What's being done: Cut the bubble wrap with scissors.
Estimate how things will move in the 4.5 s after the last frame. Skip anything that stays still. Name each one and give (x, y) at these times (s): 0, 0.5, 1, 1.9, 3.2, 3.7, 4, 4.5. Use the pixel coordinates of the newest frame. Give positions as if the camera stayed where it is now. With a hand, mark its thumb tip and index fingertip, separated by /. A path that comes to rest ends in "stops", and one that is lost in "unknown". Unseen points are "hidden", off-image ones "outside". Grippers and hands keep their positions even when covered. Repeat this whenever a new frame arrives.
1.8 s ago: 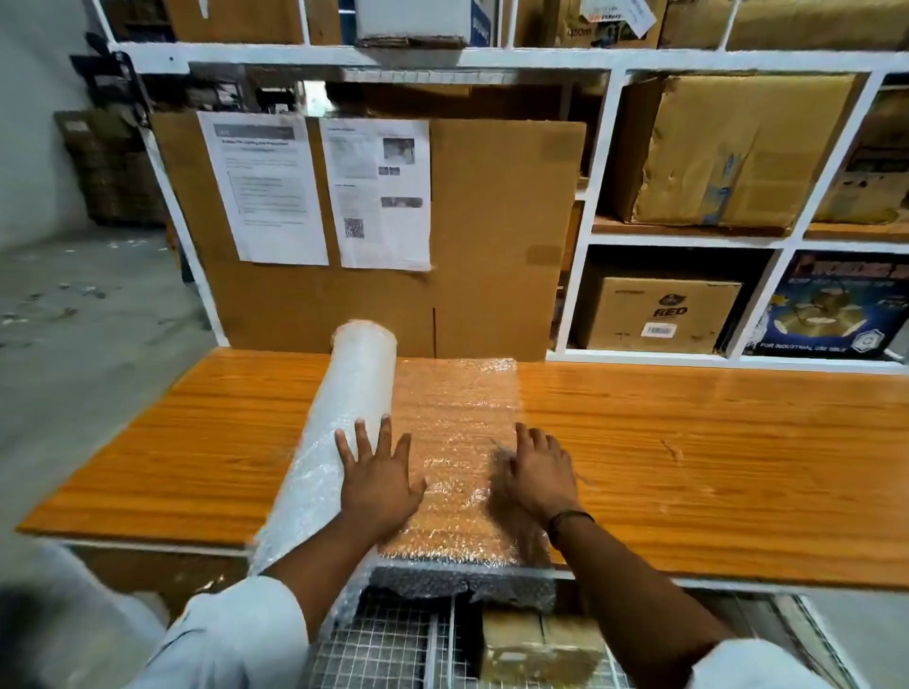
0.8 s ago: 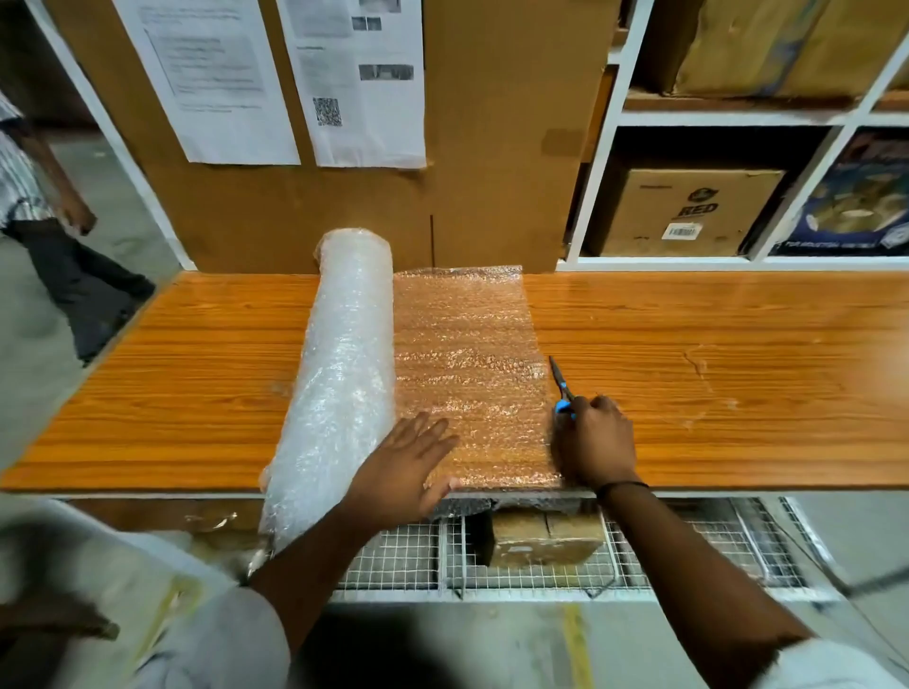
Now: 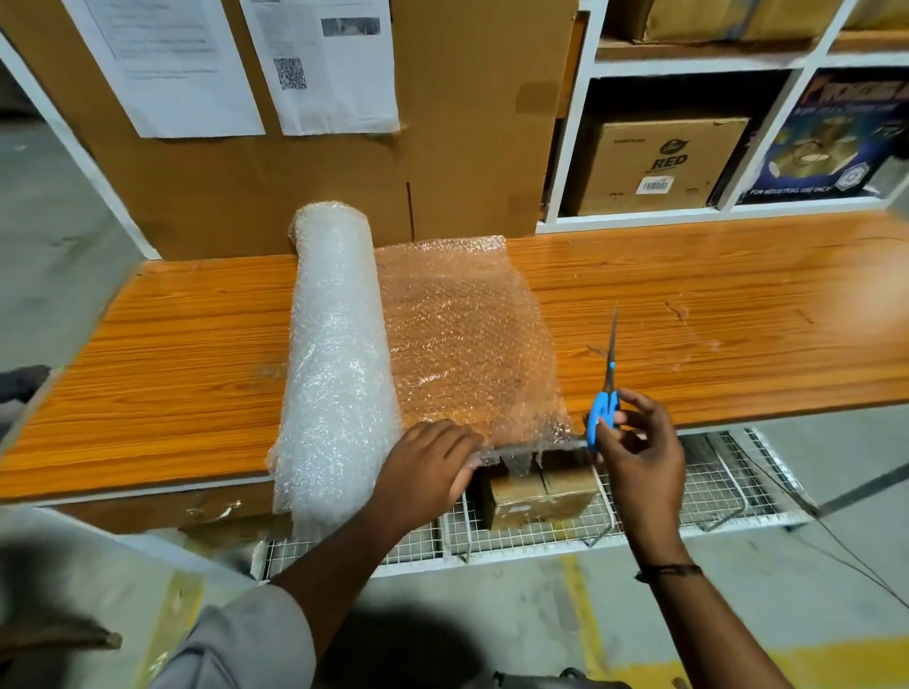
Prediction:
blue-handled scissors: (608, 393) (542, 459) (534, 519) (510, 473) (496, 426) (493, 413) (488, 404) (480, 403)
left hand: (467, 463)/(475, 440) (471, 476)/(483, 457) (471, 467)/(480, 447) (476, 456)/(485, 441) (470, 458)/(479, 447) (470, 455)/(479, 446) (470, 452)/(480, 443) (441, 368)/(447, 362)
right hand: (597, 427)/(617, 398) (531, 479)/(533, 462) (530, 506)/(513, 532) (495, 467)/(491, 493) (480, 420)/(498, 447) (472, 403)/(488, 431) (464, 395)/(482, 423) (482, 412)/(480, 424)

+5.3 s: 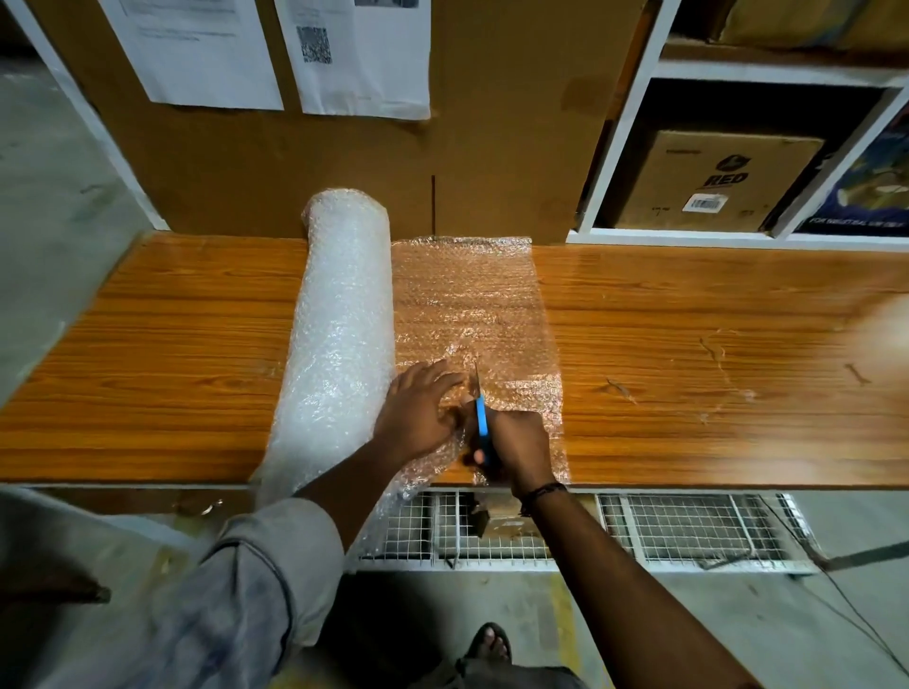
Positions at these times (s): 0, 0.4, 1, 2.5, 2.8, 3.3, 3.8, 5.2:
blue-handled scissors: (480, 412) (483, 412) (486, 399) (476, 372) (474, 375) (472, 361) (474, 353) (477, 351)
left hand: (456, 412)/(461, 372) (461, 412)/(465, 376) (469, 405)/(467, 380) (447, 373)/(457, 355) (446, 375)/(460, 356) (448, 368)/(452, 357) (448, 372)/(456, 359) (446, 321)/(453, 312)
right hand: (472, 413)/(475, 437) (467, 409)/(476, 436) (472, 397)/(480, 419) (466, 368)/(472, 394) (466, 372)/(472, 402) (457, 355)/(467, 383) (454, 344)/(464, 368) (463, 360)/(466, 374)

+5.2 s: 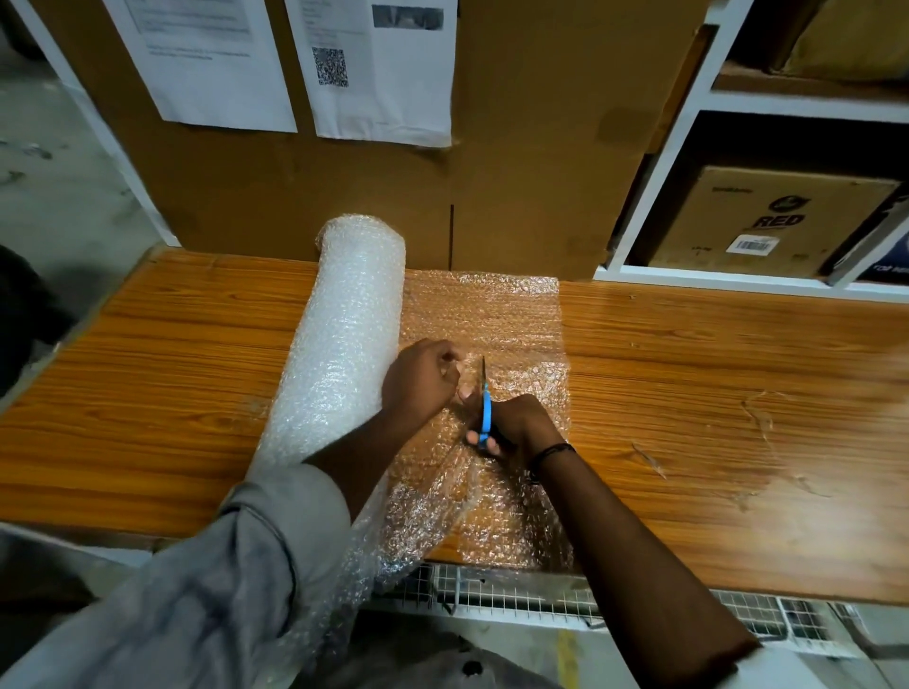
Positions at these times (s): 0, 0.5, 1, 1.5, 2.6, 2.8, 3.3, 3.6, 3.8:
bubble wrap roll: (332, 391) (337, 365) (335, 359) (338, 358) stops
blue-handled scissors: (486, 406) (489, 406) (482, 384) (486, 377) (483, 351) (487, 343) (492, 331) (490, 328) (492, 321)
right hand: (469, 415)/(471, 431) (463, 391)/(468, 423) (464, 362)/(463, 399) (465, 364)/(474, 394) (464, 331)/(470, 372) (465, 323)/(469, 359) (469, 314)/(477, 351) (471, 313)/(482, 348) (471, 306)/(482, 338)

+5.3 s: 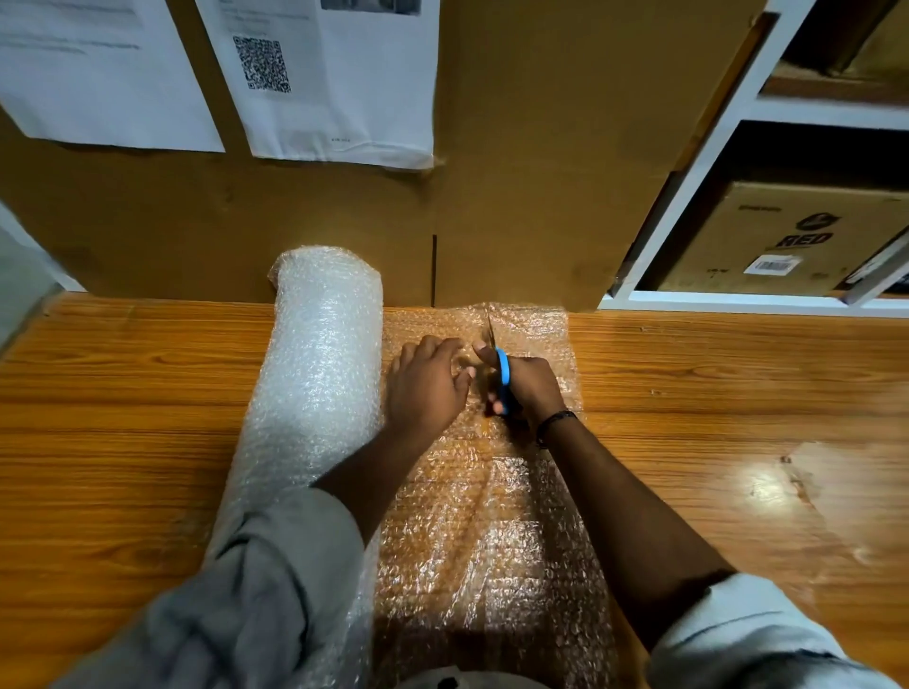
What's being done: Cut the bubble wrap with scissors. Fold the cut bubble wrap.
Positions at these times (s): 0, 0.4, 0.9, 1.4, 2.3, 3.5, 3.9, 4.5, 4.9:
bubble wrap roll: (310, 433) (308, 430) (307, 430) (308, 433) (295, 541) stops
blue-handled scissors: (501, 364) (500, 364) (494, 352) (502, 377) (634, 470) (677, 506) stops
small bubble wrap piece: hidden hidden hidden (544, 494) (552, 505) (574, 489) (581, 505) (573, 480) (560, 460)
left hand: (464, 370)/(456, 343) (457, 368)/(455, 355) (453, 366)/(456, 359) (456, 372)/(458, 357) (582, 540)/(566, 467) (598, 557)/(601, 505) (630, 598)/(621, 570) (598, 542)/(569, 477) (565, 560)/(561, 522)
right hand: (475, 353)/(487, 385) (475, 352)/(482, 384) (467, 346)/(487, 370) (497, 380)/(507, 386) (655, 496)/(662, 507) outside/(625, 668) outside (601, 494)/(604, 485) (597, 485)/(595, 465)

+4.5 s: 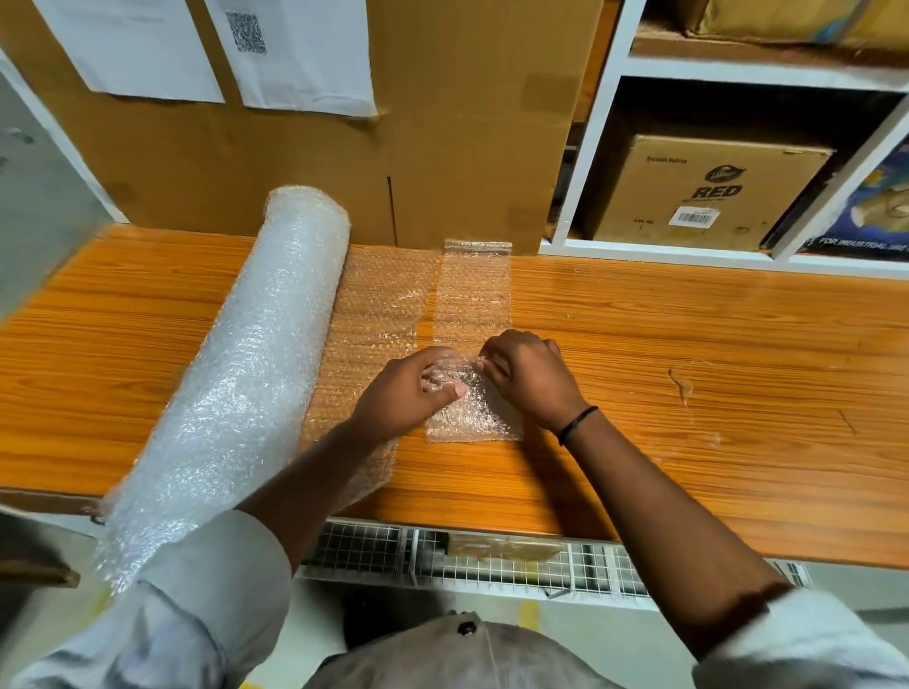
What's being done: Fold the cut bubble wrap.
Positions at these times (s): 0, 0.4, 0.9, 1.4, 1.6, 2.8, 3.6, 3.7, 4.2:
small bubble wrap piece: (473, 362) (469, 352) (474, 355) (473, 362) (474, 354) (472, 327) (476, 326) (475, 323) (468, 300)
left hand: (466, 387)/(457, 347) (451, 412)/(452, 385) (460, 439)/(460, 411) (458, 451)/(458, 432) (462, 419)/(460, 403) (461, 359)/(450, 325) (459, 351)/(454, 319) (457, 345)/(458, 323) (443, 261)/(451, 275)
right hand: (480, 360)/(488, 359) (483, 359)/(487, 348) (489, 457)/(486, 435) (496, 447)/(495, 440) (504, 416)/(500, 409) (482, 355)/(483, 337) (485, 381)/(485, 373) (485, 374)/(486, 369) (491, 278)/(490, 282)

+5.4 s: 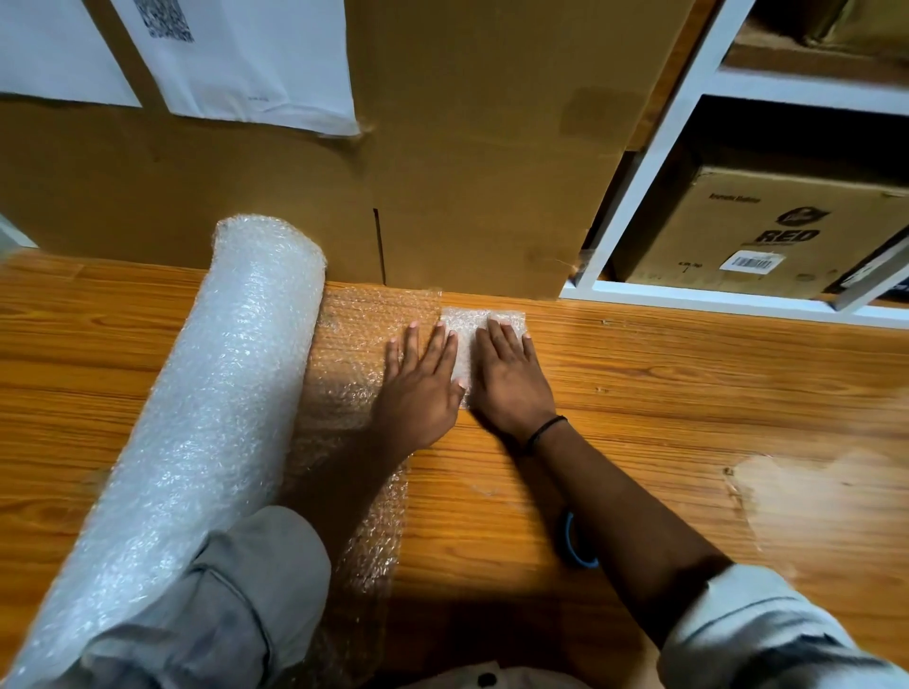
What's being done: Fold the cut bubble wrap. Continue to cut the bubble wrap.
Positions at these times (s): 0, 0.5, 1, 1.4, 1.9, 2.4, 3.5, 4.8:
small bubble wrap piece: (476, 355) (476, 358) (475, 357) (507, 358) (699, 375) (794, 357) (851, 361) (745, 423)
left hand: (457, 376)/(447, 332) (451, 364)/(443, 318) (460, 374)/(445, 332) (486, 361)/(470, 318) (650, 373)/(631, 327) (725, 372)/(698, 330) (702, 356)/(671, 315) (316, 511)/(344, 448)
right hand: (470, 364)/(482, 323) (495, 350)/(521, 326) (501, 349)/(517, 319) (541, 341)/(544, 307) (698, 364)/(695, 330) (760, 349)/(759, 319) (734, 390)/(723, 353) (363, 545)/(379, 514)

